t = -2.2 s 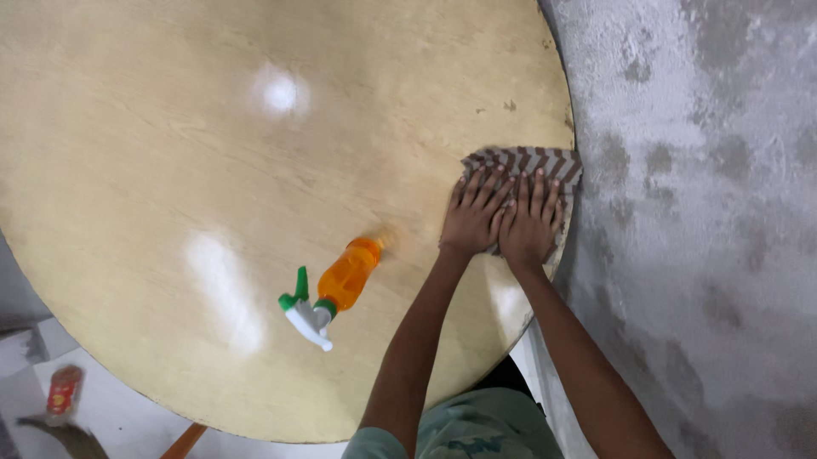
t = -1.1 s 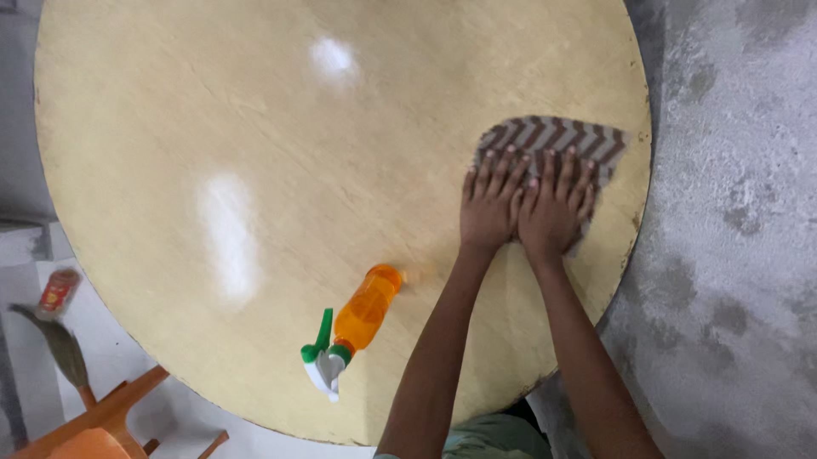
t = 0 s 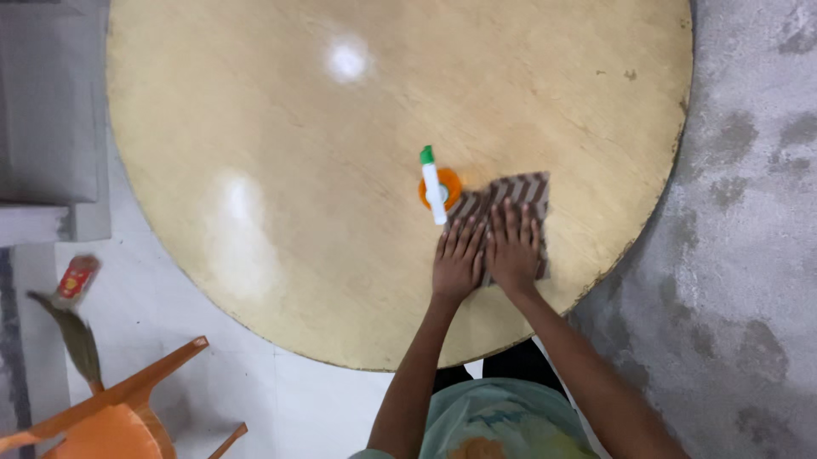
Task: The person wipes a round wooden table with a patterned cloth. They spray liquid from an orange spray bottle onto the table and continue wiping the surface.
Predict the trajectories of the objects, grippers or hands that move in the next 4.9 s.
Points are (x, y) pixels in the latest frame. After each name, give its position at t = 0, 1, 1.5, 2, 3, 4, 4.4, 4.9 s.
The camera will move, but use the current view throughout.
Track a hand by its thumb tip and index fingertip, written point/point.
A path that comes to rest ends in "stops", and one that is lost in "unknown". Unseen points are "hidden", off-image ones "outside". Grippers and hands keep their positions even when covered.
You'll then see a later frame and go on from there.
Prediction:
brown chevron-patterned cloth: (500, 224) (431, 291) (335, 313) (196, 238) (255, 223) (238, 261) (248, 252) (233, 235)
left hand: (480, 253)/(479, 224) (407, 329)/(408, 317) (297, 312)/(311, 305) (137, 272)/(134, 262) (252, 241)/(252, 215) (223, 282)/(215, 254) (208, 285)/(203, 269) (188, 227)/(187, 227)
right hand: (491, 234)/(497, 206) (450, 321)/(453, 297) (369, 287)/(363, 284) (263, 256)/(272, 244) (253, 246)/(256, 220) (274, 301)/(283, 273) (258, 305)/(279, 288) (249, 272)/(255, 270)

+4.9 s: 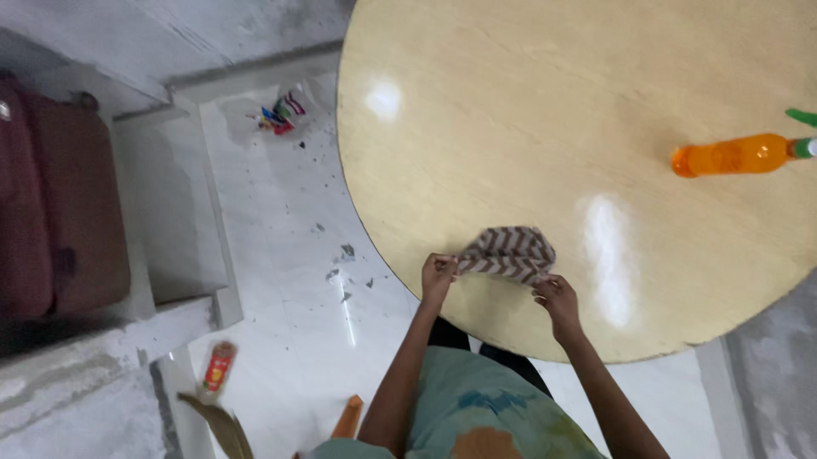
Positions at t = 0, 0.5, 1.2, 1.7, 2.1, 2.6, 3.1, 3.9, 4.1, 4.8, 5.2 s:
brown chevron-patterned cloth: (508, 254) (480, 190) (465, 210) (440, 71) (368, 105) (457, 140) outside (464, 33) outside (431, 14) outside
left hand: (457, 260)/(452, 261) (426, 185)/(416, 168) (463, 222)/(464, 198) (431, 77)/(438, 50) (367, 114)/(366, 90) (454, 143)/(472, 125) outside (460, 32)/(482, 16) outside (419, 17)/(446, 1) outside
right hand: (541, 282)/(540, 280) (543, 216)/(548, 214) (476, 238)/(488, 217) (439, 83)/(458, 69) (372, 111)/(379, 89) (457, 149)/(479, 143) outside (462, 40)/(488, 44) outside (425, 27)/(447, 22) outside

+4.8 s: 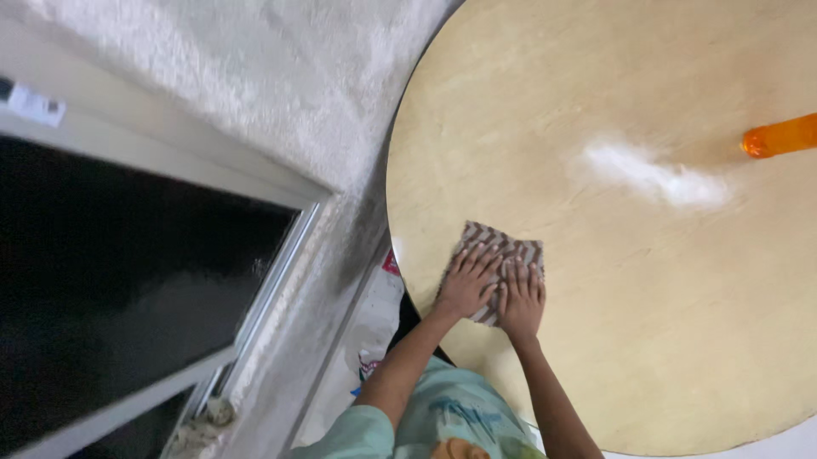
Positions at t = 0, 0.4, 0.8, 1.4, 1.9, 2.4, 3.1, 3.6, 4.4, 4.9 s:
brown chevron-patterned cloth: (495, 270) (508, 148) (431, 172) (529, 159) (492, 35) (509, 180) outside (487, 86) (537, 27) (466, 156)
left hand: (494, 283)/(497, 253) (498, 159)/(508, 136) (433, 185)/(426, 159) (524, 166)/(531, 137) (480, 47)/(481, 19) (506, 190)/(506, 160) outside (483, 97)/(480, 69) (524, 33)/(530, 6) (462, 165)/(455, 138)
right hand: (502, 282)/(510, 260) (507, 152)/(526, 133) (439, 183)/(441, 157) (527, 171)/(545, 152) (495, 45)/(510, 21) (510, 194)/(519, 175) outside (491, 100)/(498, 78) (536, 34)/(554, 15) (471, 168)/(477, 144)

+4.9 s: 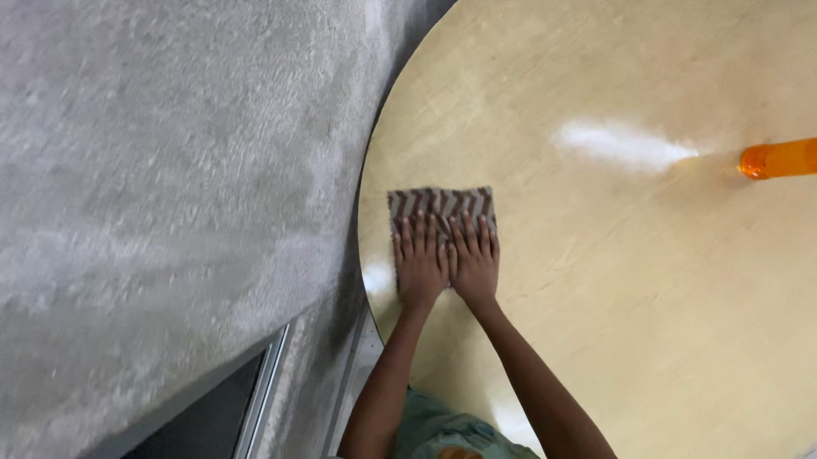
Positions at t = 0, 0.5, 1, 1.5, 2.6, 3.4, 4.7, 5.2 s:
brown chevron-patterned cloth: (443, 233) (517, 279) (444, 153) (458, 326) (458, 341) (423, 268) (461, 370) (563, 361)
left hand: (441, 245)/(428, 215) (515, 292)/(522, 262) (434, 162)/(428, 134) (461, 340)/(448, 307) (460, 359)/(452, 327) (419, 283)/(406, 258) (466, 384)/(445, 362) (563, 375)/(554, 348)
right hand: (451, 246)/(454, 218) (519, 292)/(537, 272) (447, 163)/(461, 138) (467, 338)/(470, 311) (466, 360)/(467, 333) (428, 280)/(433, 253) (472, 382)/(464, 356) (567, 365)/(571, 334)

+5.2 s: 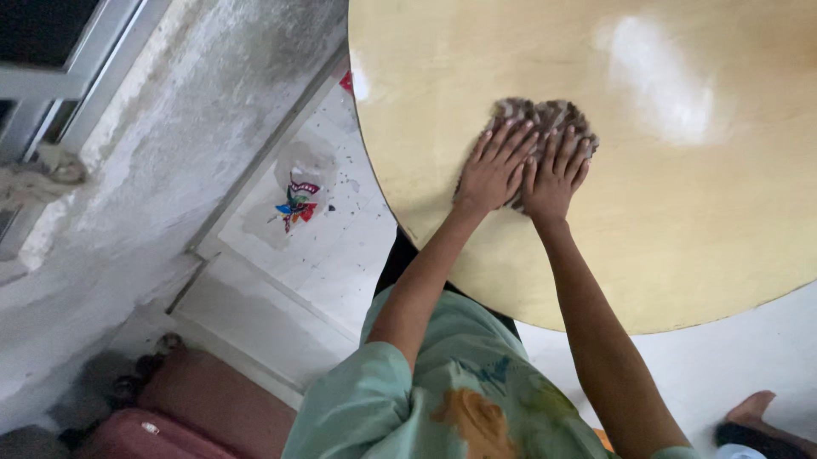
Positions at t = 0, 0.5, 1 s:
brown chevron-patterned cloth: (531, 150) (414, 90) (524, 223)
left hand: (523, 160)/(534, 127) (408, 118)/(394, 83) (527, 241)/(530, 210)
right hand: (530, 159)/(555, 131) (414, 112)/(417, 73) (535, 247)/(542, 221)

